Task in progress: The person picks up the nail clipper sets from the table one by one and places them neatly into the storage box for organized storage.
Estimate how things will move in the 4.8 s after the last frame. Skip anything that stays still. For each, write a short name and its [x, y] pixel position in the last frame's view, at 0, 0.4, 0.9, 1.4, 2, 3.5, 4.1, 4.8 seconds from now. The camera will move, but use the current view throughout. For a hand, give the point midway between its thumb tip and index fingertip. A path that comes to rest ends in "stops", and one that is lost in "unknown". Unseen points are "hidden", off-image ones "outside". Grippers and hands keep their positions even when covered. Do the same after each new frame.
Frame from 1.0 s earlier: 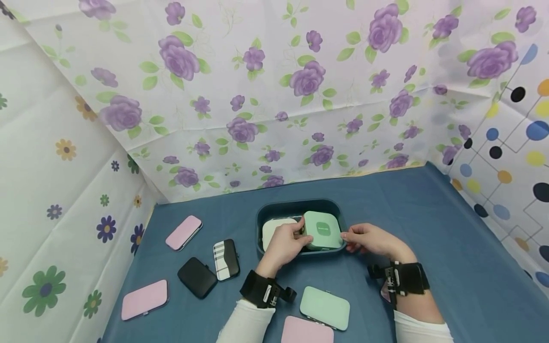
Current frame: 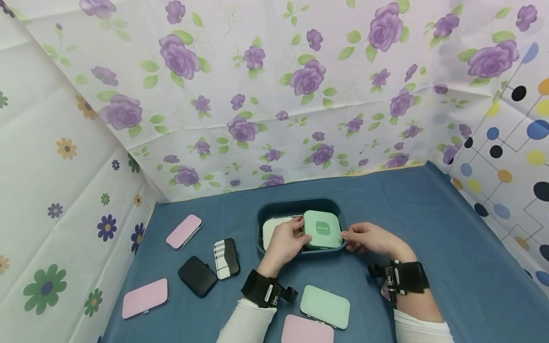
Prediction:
left hand: [304, 225] [303, 225] [303, 227] [304, 228] [303, 230] [305, 226] [263, 207] [229, 229]

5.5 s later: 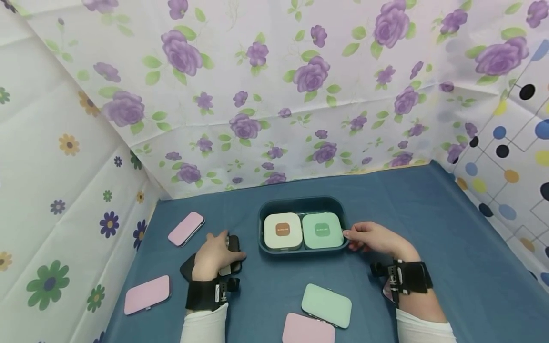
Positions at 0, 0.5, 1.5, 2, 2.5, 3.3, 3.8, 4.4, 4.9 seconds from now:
black and white plaid case: [232, 254] [236, 253] [241, 249] [242, 241] [238, 231] [241, 218] [274, 218] [313, 215] [322, 216]
left hand: [234, 240] [238, 241] [242, 241] [237, 233] [234, 226] [239, 212] [272, 215] [308, 217] [316, 218]

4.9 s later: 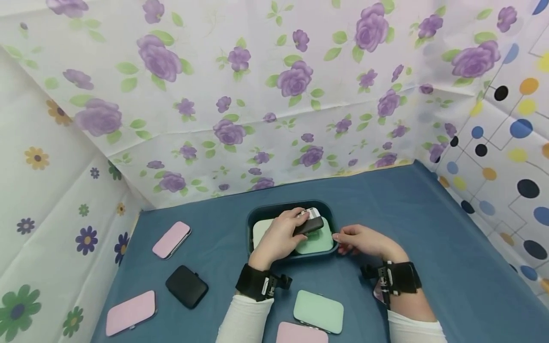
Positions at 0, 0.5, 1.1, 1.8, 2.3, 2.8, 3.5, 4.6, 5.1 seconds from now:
black and white plaid case: [309, 222] [319, 223] [320, 221] [314, 218] [313, 218] [313, 217] [312, 217] [312, 217] [307, 217]
left hand: [305, 222] [313, 225] [312, 223] [310, 218] [310, 217] [307, 218] [306, 218] [305, 215] [288, 209]

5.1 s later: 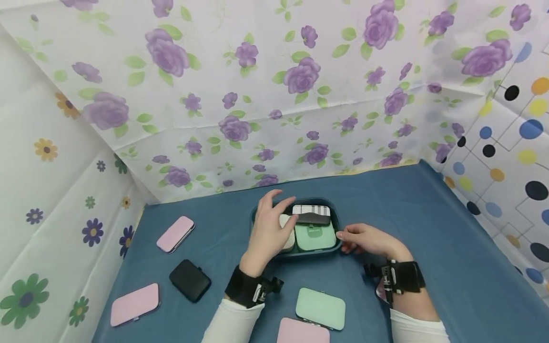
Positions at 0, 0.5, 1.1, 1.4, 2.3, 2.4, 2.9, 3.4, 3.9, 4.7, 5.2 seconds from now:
black case: [190, 280] [190, 280] [190, 280] [190, 280] [190, 280] [190, 280] [190, 280] [194, 284] [201, 283] [218, 275] [216, 265]
left hand: [292, 206] [257, 208] [245, 207] [237, 207] [192, 222] [187, 225] [188, 241] [194, 265] [199, 265] [217, 267] [217, 260]

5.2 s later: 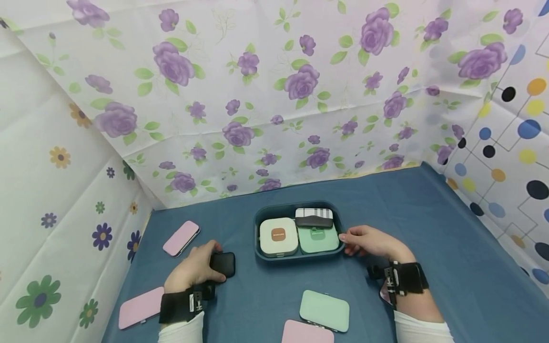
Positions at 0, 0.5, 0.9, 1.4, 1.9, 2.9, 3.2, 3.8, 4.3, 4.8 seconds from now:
black case: [220, 264] [220, 264] [222, 260] [224, 257] [224, 252] [234, 244] [239, 243] [277, 232] [300, 231] [306, 232]
left hand: [222, 263] [222, 263] [224, 261] [227, 257] [228, 251] [238, 244] [244, 242] [277, 234] [298, 232] [303, 231]

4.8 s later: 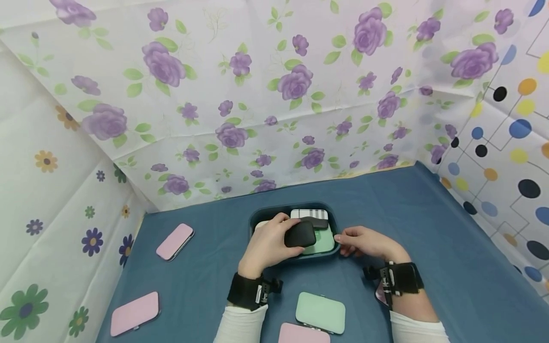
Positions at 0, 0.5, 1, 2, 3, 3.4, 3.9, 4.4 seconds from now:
black case: [299, 235] [305, 237] [308, 239] [314, 242] stops

